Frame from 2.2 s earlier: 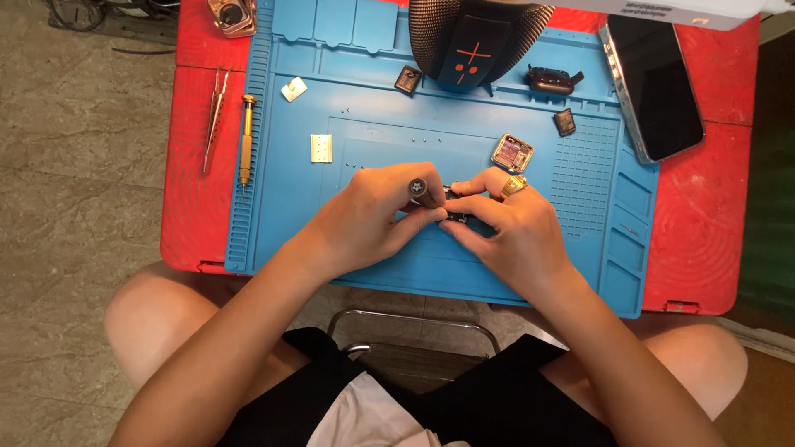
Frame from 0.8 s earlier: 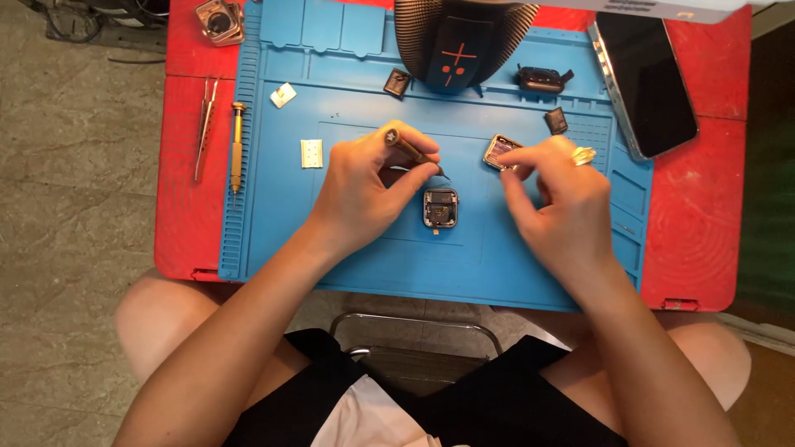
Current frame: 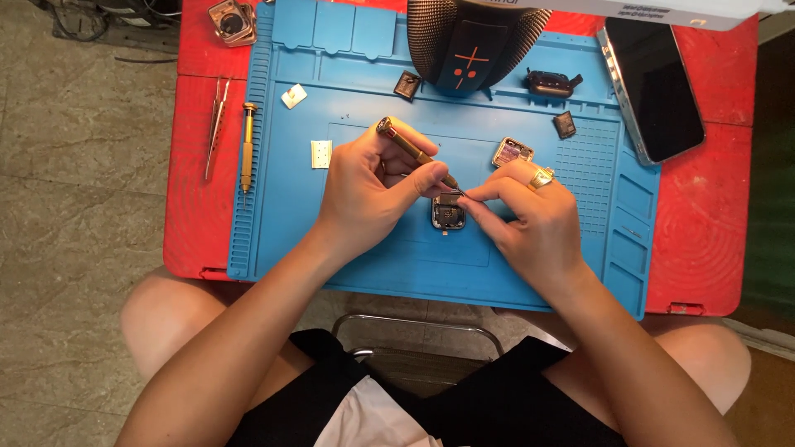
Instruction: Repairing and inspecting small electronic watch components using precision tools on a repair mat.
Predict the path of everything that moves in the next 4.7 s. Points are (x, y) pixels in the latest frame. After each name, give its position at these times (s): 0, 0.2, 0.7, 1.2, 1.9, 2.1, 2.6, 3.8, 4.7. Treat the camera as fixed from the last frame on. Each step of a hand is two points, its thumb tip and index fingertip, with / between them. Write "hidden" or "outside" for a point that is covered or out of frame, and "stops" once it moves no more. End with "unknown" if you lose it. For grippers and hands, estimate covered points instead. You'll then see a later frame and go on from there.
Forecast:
brass precision screwdriver: (416, 153) (417, 153) (417, 153) (419, 157) (409, 160) (408, 179) (412, 180) (405, 141) (417, 180)
left hand: (445, 169)/(437, 154) (445, 173)/(436, 156) (445, 173)/(437, 158) (445, 174)/(438, 159) (427, 173)/(412, 109) (429, 179)/(430, 129) (432, 179)/(437, 135) (421, 154)/(389, 90) (434, 184)/(437, 142)
right hand: (466, 192)/(469, 196) (467, 195)/(471, 199) (466, 196)/(471, 202) (465, 196)/(470, 202) (464, 220)/(459, 207) (455, 224)/(452, 206) (458, 222)/(454, 205) (461, 205)/(448, 204) (469, 204)/(445, 201)

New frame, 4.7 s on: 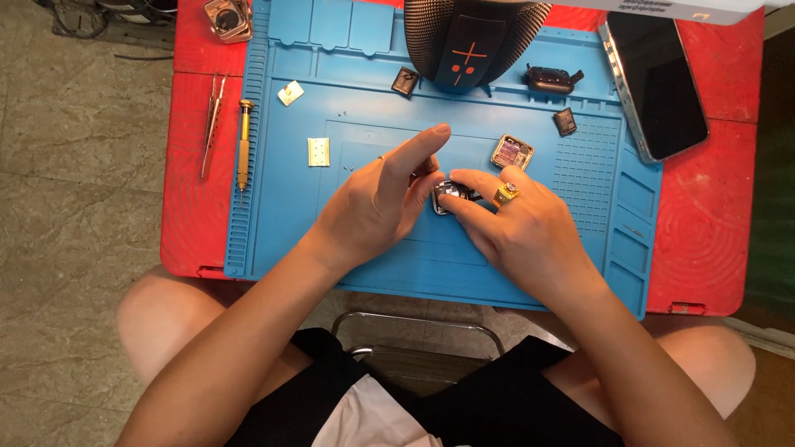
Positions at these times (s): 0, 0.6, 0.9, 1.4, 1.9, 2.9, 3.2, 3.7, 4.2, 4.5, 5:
brass precision screwdriver: (416, 175) (416, 175) (417, 176) (388, 137) (388, 136) (420, 162) (422, 162) (428, 171) (430, 167) (432, 165) (436, 160)
left hand: (433, 179)/(436, 137) (432, 176)/(437, 137) (433, 179)/(439, 138) (405, 140)/(378, 85) (403, 136)/(377, 81) (428, 175)/(422, 131) (430, 176)/(427, 134) (433, 180)/(435, 145) (437, 184)/(447, 155) (440, 181)/(455, 156) (424, 167)/(454, 129)
right hand: (469, 200)/(445, 196) (466, 200)/(444, 196) (467, 199)/(445, 195) (468, 202)/(445, 200) (470, 199)/(445, 199) (442, 209)/(446, 201) stops

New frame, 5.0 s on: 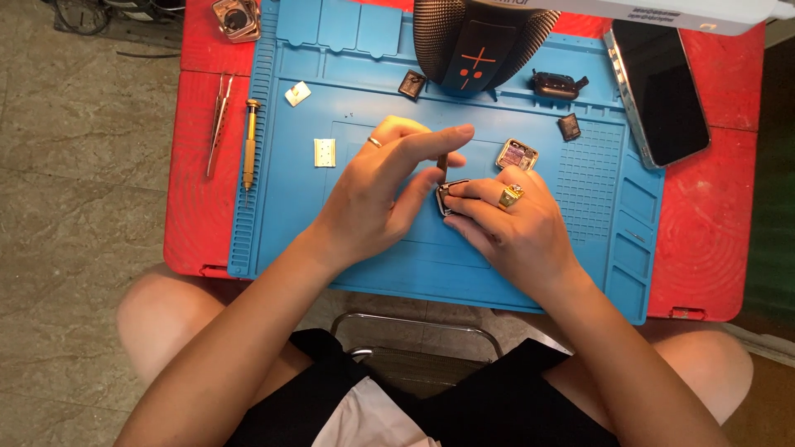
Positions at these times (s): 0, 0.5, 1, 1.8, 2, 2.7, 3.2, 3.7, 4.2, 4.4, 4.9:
brass precision screwdriver: (442, 163) (439, 164) (443, 166) (446, 164) (445, 166) (422, 146) (433, 159) (440, 160) (321, 108) (294, 109) (295, 112)
left hand: (430, 169)/(462, 132) (451, 176)/(460, 136) (450, 176)/(467, 143) (436, 171)/(472, 149) (441, 169)/(468, 149) (432, 171)/(424, 107) (435, 180)/(443, 127) (442, 177)/(459, 135) (330, 120)/(324, 48) (302, 122)/(301, 57) (303, 114)/(286, 58)
right hand: (445, 213)/(450, 201) (445, 211)/(450, 201) (445, 212)/(450, 202) (445, 211)/(449, 204) (445, 212)/(451, 203) (450, 211)/(450, 204) (449, 211)/(450, 202) (451, 210)/(458, 202) (447, 228)/(458, 194) (446, 229)/(452, 182) (452, 226)/(453, 180)

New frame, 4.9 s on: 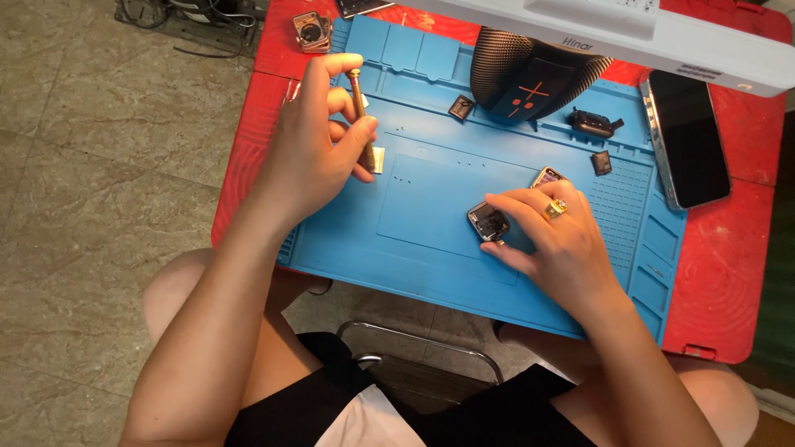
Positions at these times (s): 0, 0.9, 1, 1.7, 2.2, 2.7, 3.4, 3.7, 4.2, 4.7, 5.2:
brass precision screwdriver: (361, 119) (445, 154) (445, 155) (445, 157) (452, 165) (456, 168) (458, 170) (461, 172) (469, 175) (454, 168) (439, 162)
open black smartwatch case: (488, 221) (482, 225) (482, 226) (480, 235) (478, 237) (479, 237) (479, 237) (479, 238) (479, 238) (481, 238) (485, 234)
left hand: (369, 122)/(362, 72) (454, 154)/(434, 111) (456, 153)/(435, 112) (454, 161)/(435, 115) (459, 168)/(446, 125) (465, 172)/(451, 129) (468, 176)/(454, 127) (468, 178)/(461, 125) (473, 189)/(476, 134) (480, 211)/(501, 174) (456, 162)/(437, 119)
right hand: (483, 242)/(492, 198) (467, 246)/(487, 220) (466, 247)/(487, 220) (464, 257)/(487, 229) (463, 259)/(486, 229) (464, 259)/(486, 229) (465, 260)/(486, 230) (465, 260)/(487, 230) (466, 261)/(488, 228) (469, 254)/(485, 225) (470, 254)/(491, 226)

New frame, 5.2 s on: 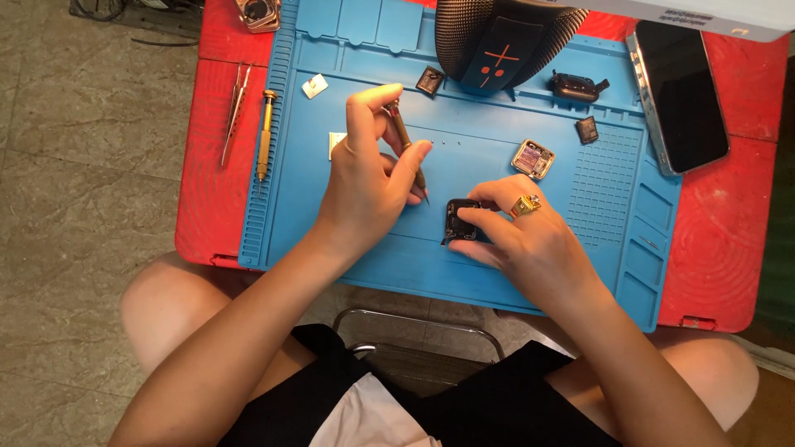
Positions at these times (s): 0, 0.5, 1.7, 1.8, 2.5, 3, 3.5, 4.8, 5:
open black smartwatch case: (463, 220) (466, 210) (453, 199) (451, 198) (458, 205) (462, 210) (458, 205) (462, 205) (469, 210)
left hand: (425, 145)/(398, 99) (418, 146)/(401, 100) (405, 139)/(390, 91) (419, 160)/(404, 112) (453, 181)/(464, 148) (459, 185)/(475, 163) (464, 202)/(491, 192) (457, 189)/(485, 177) (466, 198)/(486, 181)
right hand: (450, 242)/(468, 211) (465, 235)/(490, 218) (471, 211)/(460, 207) (470, 212)/(460, 204) (468, 209)/(463, 203) (451, 224)/(460, 199) (463, 212)/(466, 206) (454, 209)/(460, 194) (455, 210)/(460, 193)

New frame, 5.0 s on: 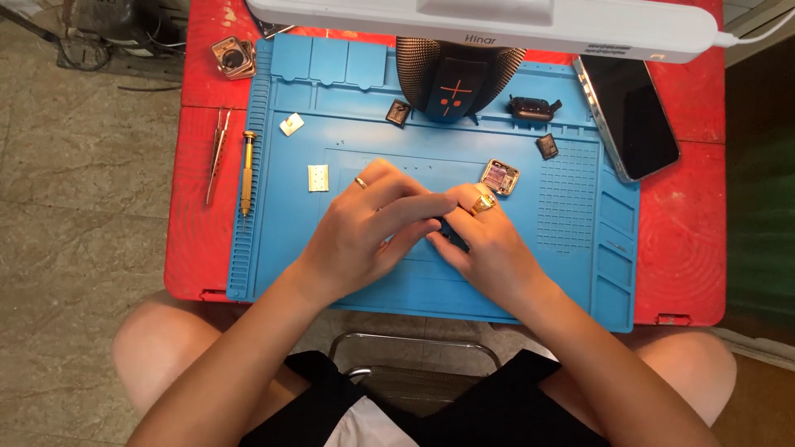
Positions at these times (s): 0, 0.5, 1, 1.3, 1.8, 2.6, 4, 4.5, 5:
brass precision screwdriver: hidden hidden hidden (389, 185) hidden hidden (268, 200) stops
open black smartwatch case: (443, 228) (424, 220) (428, 216) (421, 216) (421, 222) (422, 222) (425, 226) stops
small white square plate: (291, 124) (291, 124) (291, 124) (291, 124) (291, 124) hidden (428, 225) stops
left hand: (434, 218)/(449, 201) (435, 223)/(445, 198) (427, 217)/(445, 199) (397, 197)/(402, 150) (279, 178)/(279, 160) (299, 132)/(289, 134) (399, 191)/(398, 222) (406, 201)/(400, 224) (404, 214)/(408, 224)
right hand: (431, 229)/(433, 213) (431, 229)/(430, 211) (429, 230)/(430, 210) (429, 234)/(424, 191) (424, 235)/(427, 207) (436, 231)/(432, 204) (447, 224)/(441, 221) (441, 227)/(440, 225) (440, 236)/(437, 230)

